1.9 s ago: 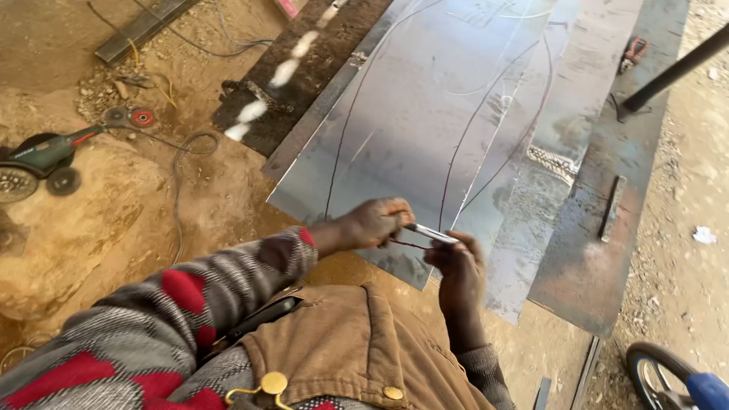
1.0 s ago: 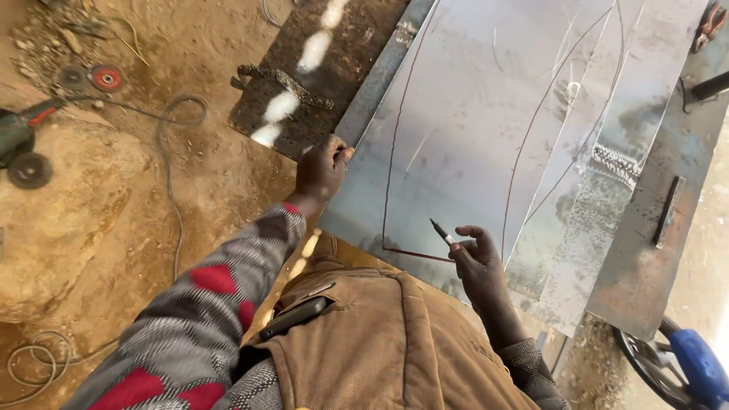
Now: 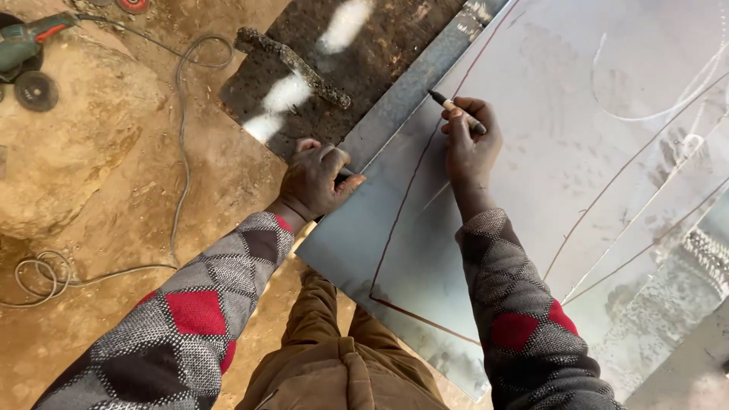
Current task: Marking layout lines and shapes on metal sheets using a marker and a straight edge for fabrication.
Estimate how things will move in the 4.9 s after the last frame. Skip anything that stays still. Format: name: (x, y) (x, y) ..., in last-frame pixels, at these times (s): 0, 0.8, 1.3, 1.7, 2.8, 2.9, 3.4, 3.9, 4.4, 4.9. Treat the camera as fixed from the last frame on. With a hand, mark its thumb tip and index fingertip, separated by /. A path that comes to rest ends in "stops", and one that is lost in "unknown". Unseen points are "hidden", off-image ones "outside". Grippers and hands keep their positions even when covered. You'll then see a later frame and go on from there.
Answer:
white marker with black tip: (456, 112) (445, 128) (437, 144) (427, 163) (416, 197) (422, 189) (429, 163) (425, 170) (419, 189) (413, 197)
right hand: (457, 108)/(457, 101) (444, 122)/(441, 118) (435, 140)/(432, 135) (424, 159)/(421, 154) (414, 195)/(413, 186) (421, 187)/(420, 179) (425, 161)/(426, 154) (421, 169)/(419, 162) (421, 185)/(418, 179) (412, 198)/(410, 191)

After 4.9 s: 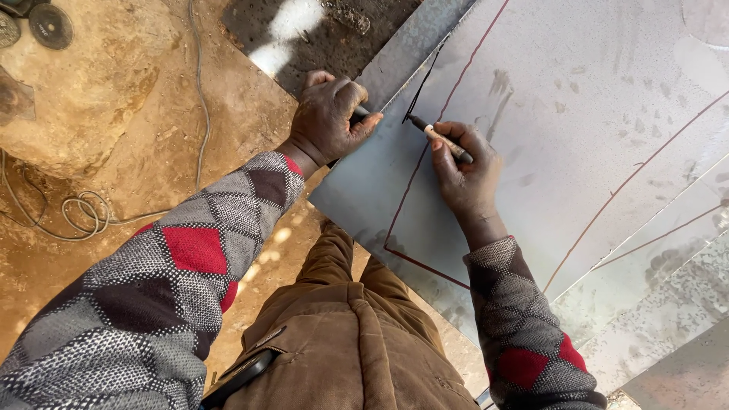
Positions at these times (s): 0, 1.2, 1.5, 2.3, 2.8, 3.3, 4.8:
white marker with black tip: (441, 139) (411, 202) (404, 212) (398, 231) (393, 251) (388, 263) outside
black marker cap: (361, 112) (358, 114) (359, 114) (357, 113) (360, 113) (359, 110) (468, 144)
left hand: (379, 110)/(362, 103) (378, 113)/(360, 107) (377, 112)/(360, 106) (378, 113)/(360, 105) (379, 114)/(360, 104) (378, 109)/(359, 103) (476, 166)/(483, 141)
right hand: (439, 140)/(437, 132) (408, 202)/(406, 193) (402, 212)/(400, 205) (394, 232)/(392, 223) (389, 252)/(385, 245) (384, 265)/(382, 257) outside

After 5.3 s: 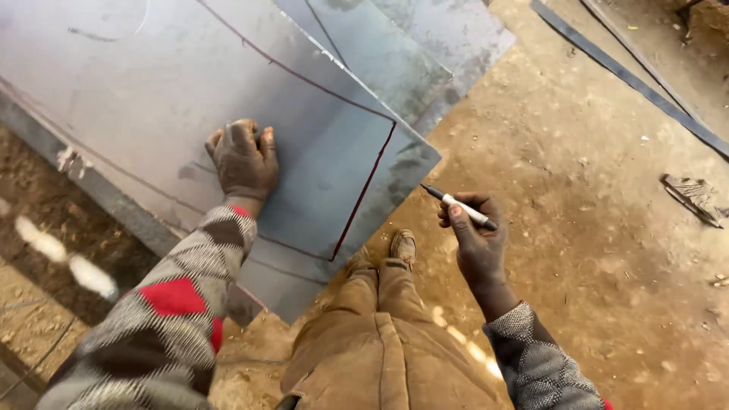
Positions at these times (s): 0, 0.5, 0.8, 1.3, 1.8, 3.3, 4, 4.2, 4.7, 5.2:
white marker with black tip: (459, 206) (429, 151) (420, 142) (411, 139) (433, 147) (425, 153) stops
right hand: (452, 205)/(458, 196) (422, 145)/(432, 139) (411, 135)/(419, 127) (401, 133)/(407, 123) (424, 141)/(431, 133) (418, 146)/(427, 139) (417, 146)/(424, 138) (416, 151)/(422, 144) (418, 148)/(426, 139) (419, 149)/(427, 140)

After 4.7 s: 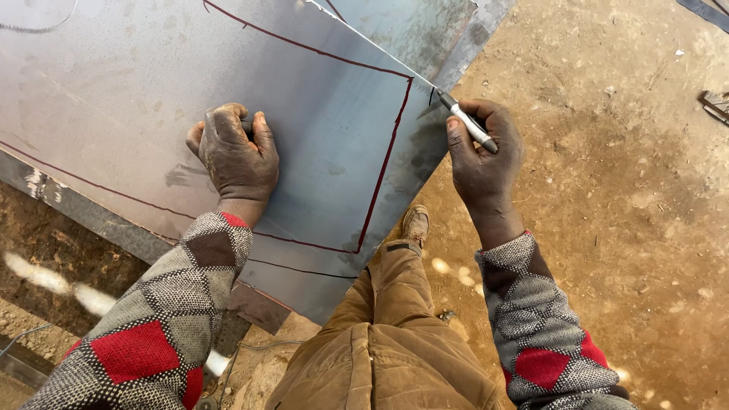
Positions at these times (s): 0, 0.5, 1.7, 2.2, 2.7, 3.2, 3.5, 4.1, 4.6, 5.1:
white marker with black tip: (466, 120) (465, 121) (442, 195) (430, 229) (412, 272) (392, 295) (391, 295) (405, 280) (412, 268) (421, 256)
right hand: (456, 113)/(465, 101) (457, 115)/(467, 103) (430, 193)/(433, 186) (419, 228)/(422, 219) (398, 272)/(400, 260) (380, 295)/(379, 288) (379, 295)/(378, 288) (393, 280)/(392, 272) (401, 269)/(400, 262) (409, 255)/(409, 248)

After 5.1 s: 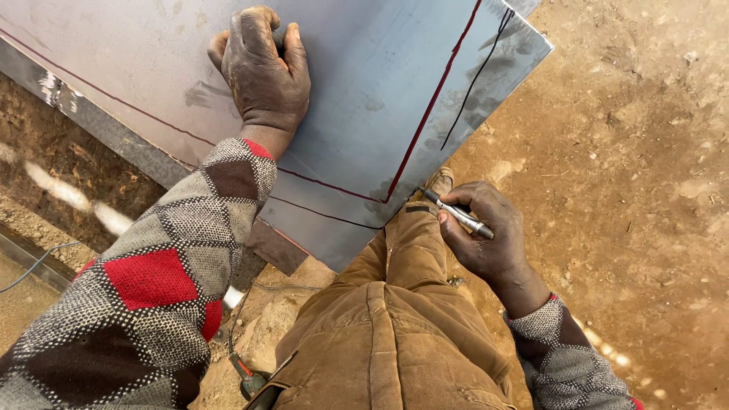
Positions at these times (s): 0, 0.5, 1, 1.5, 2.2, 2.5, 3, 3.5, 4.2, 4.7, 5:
white marker with black tip: (457, 213) (472, 192) (466, 197) (473, 202) (469, 194) (479, 198) outside outside outside outside outside
left hand: (289, 32)/(278, 25) (289, 31)/(277, 26) (290, 30)/(278, 25) (291, 32)/(277, 28) (289, 32)/(276, 24) (295, 27)/(277, 23) (288, 32)/(270, 28) (285, 33)/(268, 31) (277, 26)/(256, 35) outside/(236, 10) outside/(231, 12)
right hand: (442, 211)/(443, 202) (456, 188)/(461, 179) (453, 193)/(455, 183) (456, 195)/(458, 187) (454, 192)/(460, 178) (454, 195)/(460, 181) outside outside outside outside outside

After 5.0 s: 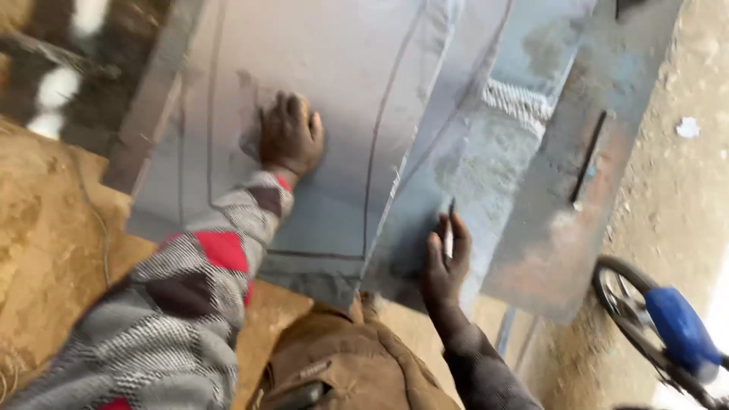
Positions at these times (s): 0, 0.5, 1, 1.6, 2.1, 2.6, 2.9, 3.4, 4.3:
white marker with black tip: (449, 232) (502, 136) outside outside outside outside outside outside outside
right hand: (434, 237)/(456, 219) (498, 134)/(491, 125) outside outside outside outside outside outside outside

